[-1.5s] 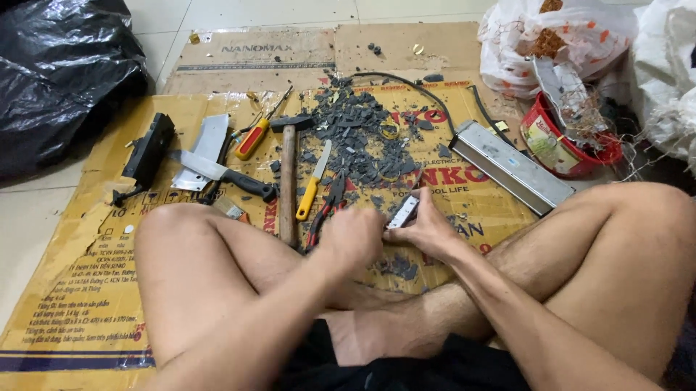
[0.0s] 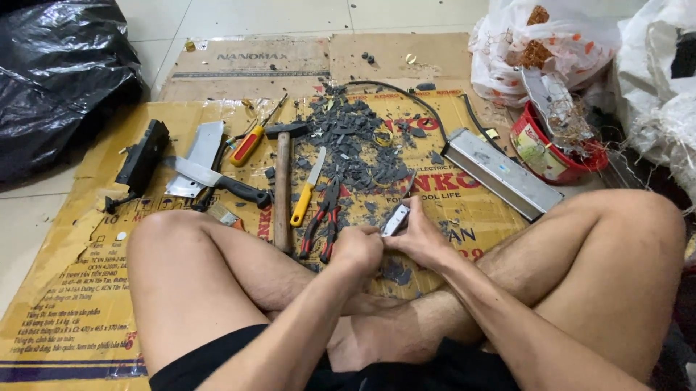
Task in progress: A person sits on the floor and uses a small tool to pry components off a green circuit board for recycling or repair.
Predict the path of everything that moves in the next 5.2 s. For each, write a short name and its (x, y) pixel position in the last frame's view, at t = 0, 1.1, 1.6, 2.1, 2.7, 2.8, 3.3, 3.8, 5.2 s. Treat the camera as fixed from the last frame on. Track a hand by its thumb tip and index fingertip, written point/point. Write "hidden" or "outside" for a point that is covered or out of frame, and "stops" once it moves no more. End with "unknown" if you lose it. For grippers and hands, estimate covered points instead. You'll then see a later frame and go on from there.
green circuit board: (397, 217) (394, 204) (369, 212) (356, 212) stops
left hand: (379, 239)/(384, 238) (389, 230)/(392, 227) (340, 249)/(342, 236) (352, 245)/(356, 241) (346, 246)/(352, 241) (351, 249)/(354, 244) (350, 251)/(363, 252) (352, 248)/(365, 244) (356, 240)/(367, 233)
right hand: (376, 242)/(401, 203) (385, 236)/(393, 199) (363, 235)/(375, 206) (364, 248)/(382, 234) (358, 250)/(380, 228) (357, 249)/(380, 226) (349, 249)/(380, 222) (354, 258)/(381, 229) (361, 251)/(385, 233)

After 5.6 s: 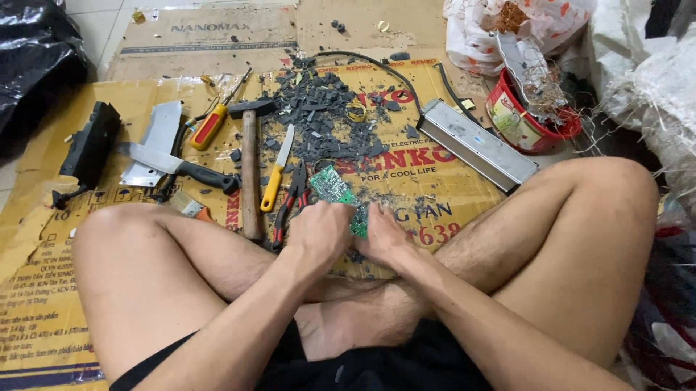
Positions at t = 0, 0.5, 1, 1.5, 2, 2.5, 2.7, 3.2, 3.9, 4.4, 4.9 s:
green circuit board: (339, 198) (340, 196) (360, 183) (355, 192) (357, 197) (353, 193) (351, 190) (352, 194) (351, 193) (351, 196) (348, 198)
yellow-handled knife: (277, 168) (277, 168) (277, 168) (287, 163) (311, 182) (343, 207) (342, 195) (308, 186) (355, 206) stops
left hand: (343, 224)/(353, 228) (348, 219)/(358, 218) (318, 216)/(317, 218) (297, 183)/(287, 184) (332, 193)/(336, 184) (342, 210)/(348, 204) (334, 203)/(338, 198) (311, 190)/(315, 194) (345, 204)/(346, 208) (347, 205)/(349, 214) (349, 211)/(345, 229)
right hand: (349, 241)/(370, 214) (365, 244)/(373, 230) (367, 204)/(385, 202) (368, 215)/(384, 205) (362, 217)/(377, 204) (363, 215)/(375, 200) (364, 213)/(376, 200) (361, 214)/(376, 203) (364, 214)/(379, 202) (367, 211)/(379, 215) (369, 211)/(372, 218)

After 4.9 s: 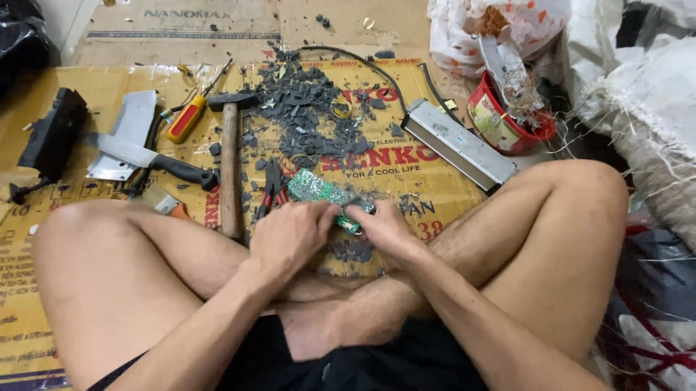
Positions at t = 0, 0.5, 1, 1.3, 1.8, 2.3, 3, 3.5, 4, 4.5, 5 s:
yellow-handled knife: (339, 210) (339, 214) (340, 218) (338, 218) (335, 217) (325, 208) (344, 219) (333, 208) (330, 216) (297, 192) (258, 187)
left hand: (331, 212)/(326, 229) (332, 207)/(327, 229) (327, 218)/(337, 223) (327, 219)/(334, 219) (331, 219)/(333, 222) (323, 203)/(328, 225) (334, 204)/(337, 236) (331, 198)/(326, 224) (328, 210)/(323, 236) (297, 192)/(299, 206) (304, 243)/(302, 240)
right hand: (350, 212)/(353, 219) (337, 217)/(352, 213) (335, 226)/(349, 217) (338, 227)/(347, 226) (339, 224)/(351, 214) (338, 223)/(348, 217) (344, 225)/(355, 232) (339, 220)/(351, 231) (337, 222)/(349, 237) (336, 219)/(346, 231) (366, 207)/(377, 210)

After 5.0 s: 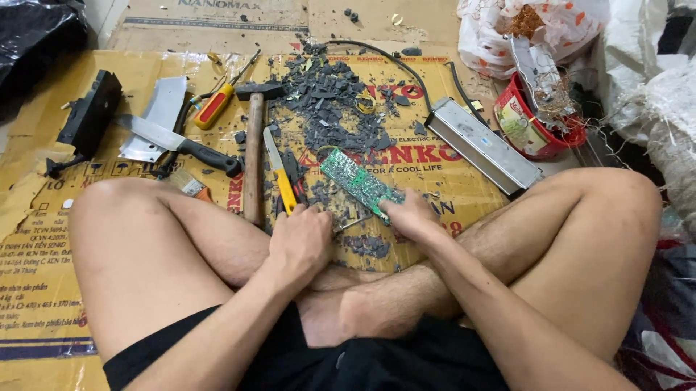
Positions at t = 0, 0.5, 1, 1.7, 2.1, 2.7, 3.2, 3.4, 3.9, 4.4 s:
green circuit board: (362, 186) (353, 195) (353, 189) (349, 195) (355, 192) (352, 195) (353, 190) (355, 190) (353, 193) (360, 188)
left hand: (324, 233)/(322, 230) (355, 211)/(361, 220) (371, 218)/(376, 220) (373, 207)/(376, 211) (369, 226)/(374, 231) (385, 209)/(384, 218) (372, 229)/(384, 228) stops
right hand: (386, 201)/(396, 205) (376, 217)/(391, 202) (383, 215)/(399, 206) (387, 218)/(390, 222) (375, 220)/(397, 211) (398, 199)/(409, 197) (385, 226)/(403, 206) (386, 227)/(399, 209) (386, 235)/(400, 236) (390, 228)/(395, 239)

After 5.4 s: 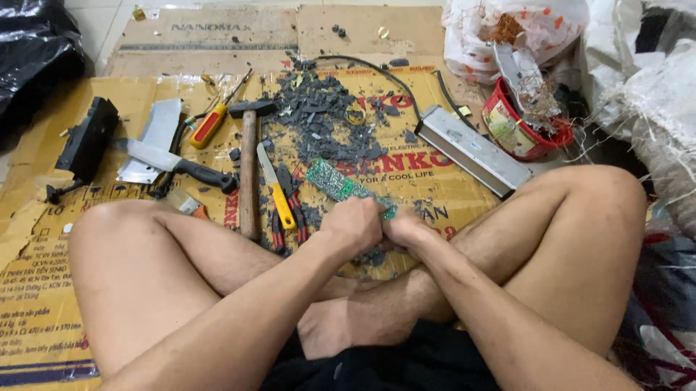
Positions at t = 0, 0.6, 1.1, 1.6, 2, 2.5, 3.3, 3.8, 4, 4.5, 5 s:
left hand: (378, 223)/(381, 223) (370, 229)/(371, 229) (372, 229)/(378, 233) (359, 232)/(369, 234) (354, 230)/(365, 231) (360, 231)/(361, 237) (356, 227)/(354, 233) (358, 227)/(354, 233) (359, 227)/(358, 232) (355, 232)/(352, 238) (355, 230)/(362, 234)
right hand: (382, 222)/(384, 228) (372, 229)/(365, 231) (381, 233)/(367, 229) (360, 236)/(354, 235) (375, 240)/(368, 240) (395, 258)/(388, 259) (401, 258)/(393, 260) (403, 258)/(394, 260) (403, 257)/(395, 261) (373, 224)/(365, 229) (369, 221)/(361, 229)

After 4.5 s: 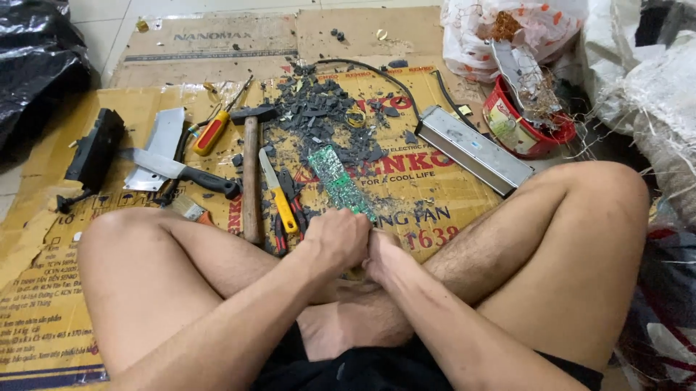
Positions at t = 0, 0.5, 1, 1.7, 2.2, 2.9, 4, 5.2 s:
left hand: (354, 233)/(352, 239) (354, 231)/(361, 234) (360, 227)/(367, 231) (315, 227)/(316, 212) (331, 234)/(342, 228) (347, 228)/(346, 225) (346, 224)/(349, 222) (336, 230)/(344, 233)
right hand: (372, 225)/(365, 231) (368, 222)/(361, 230) (369, 230)/(363, 221) (368, 207)/(380, 203) (346, 231)/(353, 224) (346, 225)/(347, 211) (357, 223)/(358, 207) (347, 229)/(354, 211)

